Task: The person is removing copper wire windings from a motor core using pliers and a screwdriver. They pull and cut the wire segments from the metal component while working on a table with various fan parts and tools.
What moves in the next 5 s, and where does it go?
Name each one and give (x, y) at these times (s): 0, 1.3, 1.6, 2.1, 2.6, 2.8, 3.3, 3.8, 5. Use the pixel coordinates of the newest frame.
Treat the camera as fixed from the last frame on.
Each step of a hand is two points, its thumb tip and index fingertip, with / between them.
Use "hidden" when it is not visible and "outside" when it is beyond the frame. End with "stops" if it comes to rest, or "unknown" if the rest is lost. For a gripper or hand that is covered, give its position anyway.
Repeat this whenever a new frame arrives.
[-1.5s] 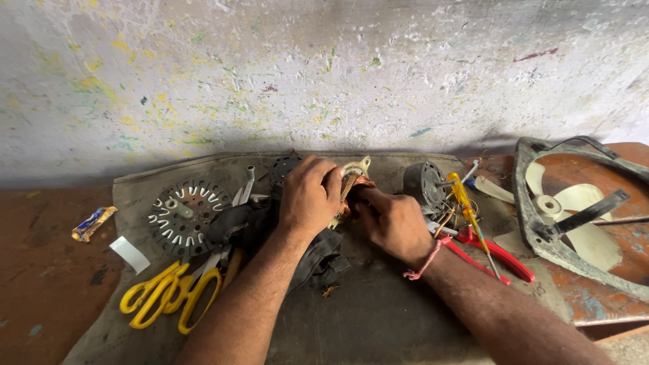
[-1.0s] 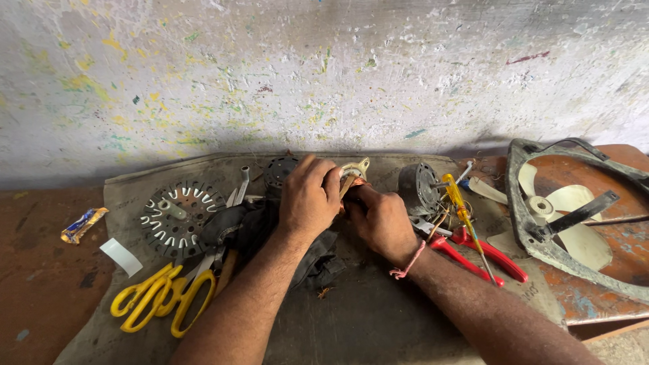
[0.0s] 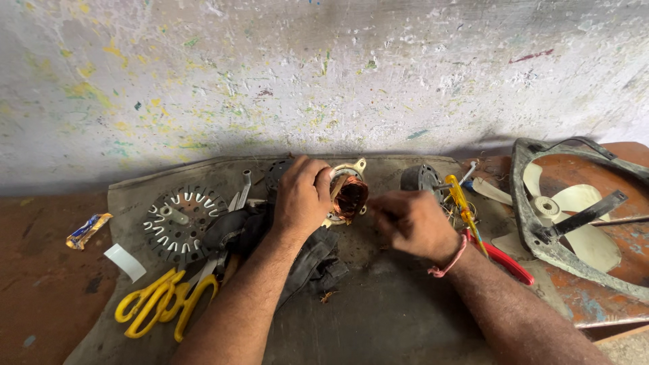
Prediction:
right hand: (374, 214)/(365, 204) (361, 233)/(348, 195) (372, 220)/(359, 201) (369, 243)/(349, 196) (377, 218)/(365, 198) (371, 230)/(354, 205) (368, 226)/(357, 196) (406, 182)/(407, 172) (364, 236)/(356, 209)

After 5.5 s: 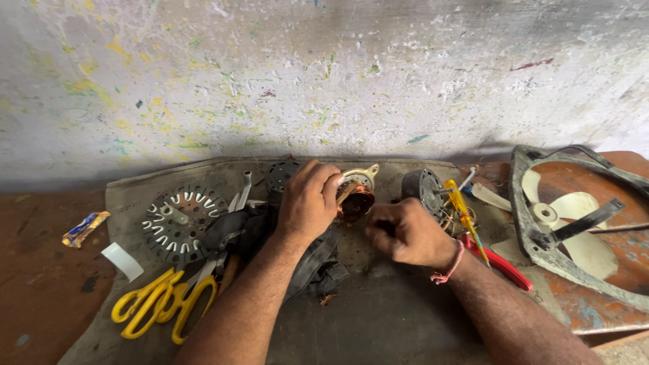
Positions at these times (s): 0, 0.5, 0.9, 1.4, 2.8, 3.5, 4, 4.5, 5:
motor stator core with copper windings: (352, 195) (351, 195) (351, 187) (342, 191) stops
loop of copper wire: hidden hidden hidden (365, 193) (367, 199) (362, 196) (371, 194) (381, 201) (363, 200)
left hand: (338, 175)/(335, 174) (345, 178)/(342, 179) (344, 175)/(331, 186) (336, 167)/(339, 169) (341, 164)/(342, 166) (342, 165)/(343, 158) (344, 167)/(345, 166) stops
right hand: (375, 230)/(372, 227) (378, 200)/(376, 187) (361, 222)/(371, 221) (371, 216)/(381, 193) (390, 214)/(383, 206) (365, 226)/(365, 192) (379, 211)/(366, 195) (393, 230)/(382, 201) (350, 221)/(364, 190)

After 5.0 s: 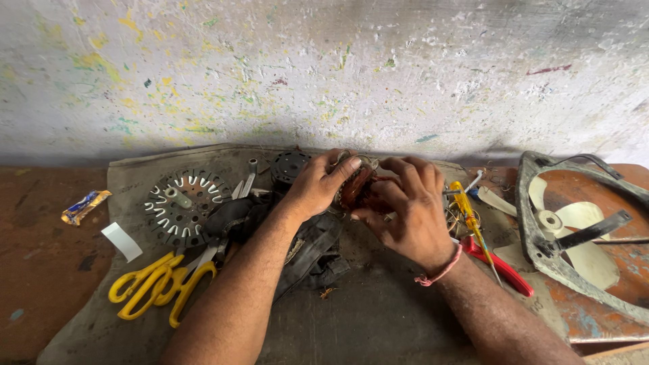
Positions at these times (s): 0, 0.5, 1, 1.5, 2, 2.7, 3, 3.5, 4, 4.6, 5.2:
motor stator core with copper windings: (351, 185) (352, 188) (352, 187) (354, 188) (354, 188) (347, 197) (354, 197) (356, 204) (353, 214) (353, 217) (351, 211)
loop of copper wire: (372, 195) (377, 196) (382, 197) (385, 197) (405, 202) (419, 199) (415, 213) (410, 232) (396, 242) (414, 244) (420, 226)
left hand: (355, 161)/(357, 161) (358, 163)/(358, 165) (353, 160)/(355, 161) (354, 159)/(353, 165) (357, 165)/(357, 156) (346, 164)/(349, 165) (355, 172)/(354, 172) (358, 194)/(358, 148) (362, 199)/(356, 163) (362, 202)/(345, 153) (353, 189)/(339, 165)
right hand: (358, 215)/(374, 184) (375, 203)/(369, 193) (386, 218)/(376, 212) (372, 235)/(382, 207) (440, 205)/(438, 210) (371, 247)/(359, 204) (382, 205)/(397, 206) (408, 217)/(406, 201) (408, 242)/(408, 229) (475, 251)/(478, 221) (380, 292)/(370, 255)

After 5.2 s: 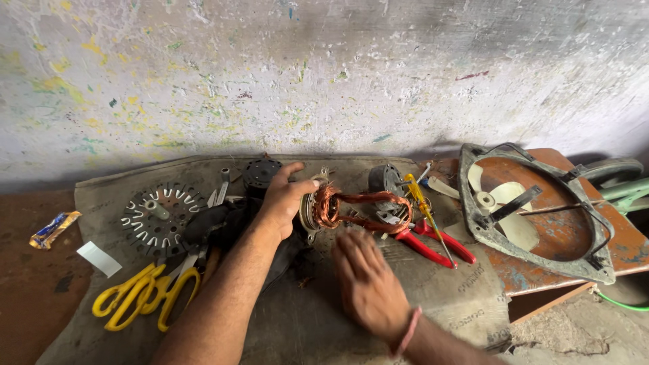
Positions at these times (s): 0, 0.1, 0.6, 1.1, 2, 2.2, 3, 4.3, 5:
motor stator core with copper windings: (317, 206) (318, 205) (319, 201) (329, 191) (325, 188) stops
loop of copper wire: (375, 211) (375, 211) (371, 217) (367, 218) (369, 214) (367, 216) (367, 218) (361, 223) (356, 224)
left hand: (317, 186)/(303, 166) (314, 185)/(302, 166) (314, 180)/(298, 163) (328, 163)/(309, 146) (328, 160)/(306, 144) (327, 159)/(302, 143) (323, 158)/(301, 146) (325, 162)/(307, 146) (327, 163)/(309, 145)
right hand: (347, 270)/(336, 239) (344, 254)/(340, 219) (373, 263)/(361, 234) (355, 239)/(368, 243) (338, 230)/(342, 222) (339, 222)/(342, 233) (434, 245)/(421, 233) (363, 225)/(373, 212) (364, 203)/(356, 188)

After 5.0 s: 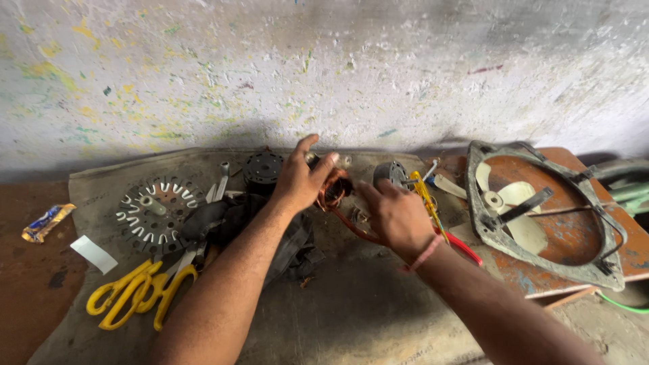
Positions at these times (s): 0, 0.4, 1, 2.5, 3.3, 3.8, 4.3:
loop of copper wire: (363, 223) (376, 215) (379, 222) (374, 227) (366, 225) (383, 218) (383, 218)
left hand: (334, 158)/(314, 139) (336, 160)/(316, 137) (336, 160)/(319, 140) (337, 161)/(320, 139) (338, 165)/(324, 137) (331, 164)/(327, 145) (328, 161)/(323, 147)
right hand: (372, 201)/(363, 185) (405, 214)/(404, 211) (429, 210)/(400, 212) (405, 245)/(404, 214) (382, 215)/(379, 207) (333, 246)/(343, 214) (335, 225)/(343, 198)

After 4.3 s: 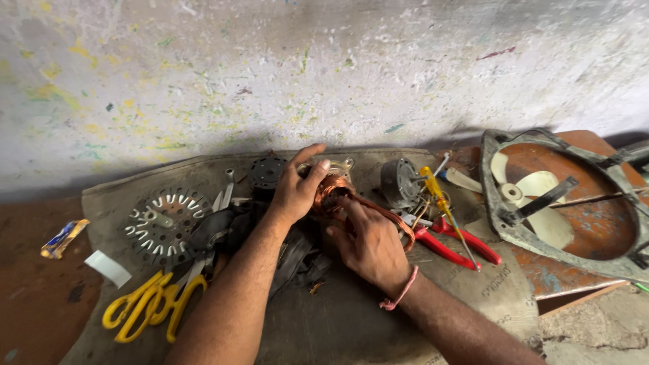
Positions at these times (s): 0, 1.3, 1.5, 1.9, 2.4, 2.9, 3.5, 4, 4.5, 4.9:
left hand: (326, 164)/(323, 149) (321, 179)/(320, 168) (318, 182)/(318, 168) (317, 181)/(318, 168) (318, 183)/(316, 161) (316, 182)/(312, 169) (316, 182)/(310, 177) (316, 182)/(309, 179) stops
right hand: (336, 230)/(343, 201) (328, 227)/(335, 218) (326, 231)/(335, 219) (326, 230)/(331, 219) (325, 230)/(335, 224) stops

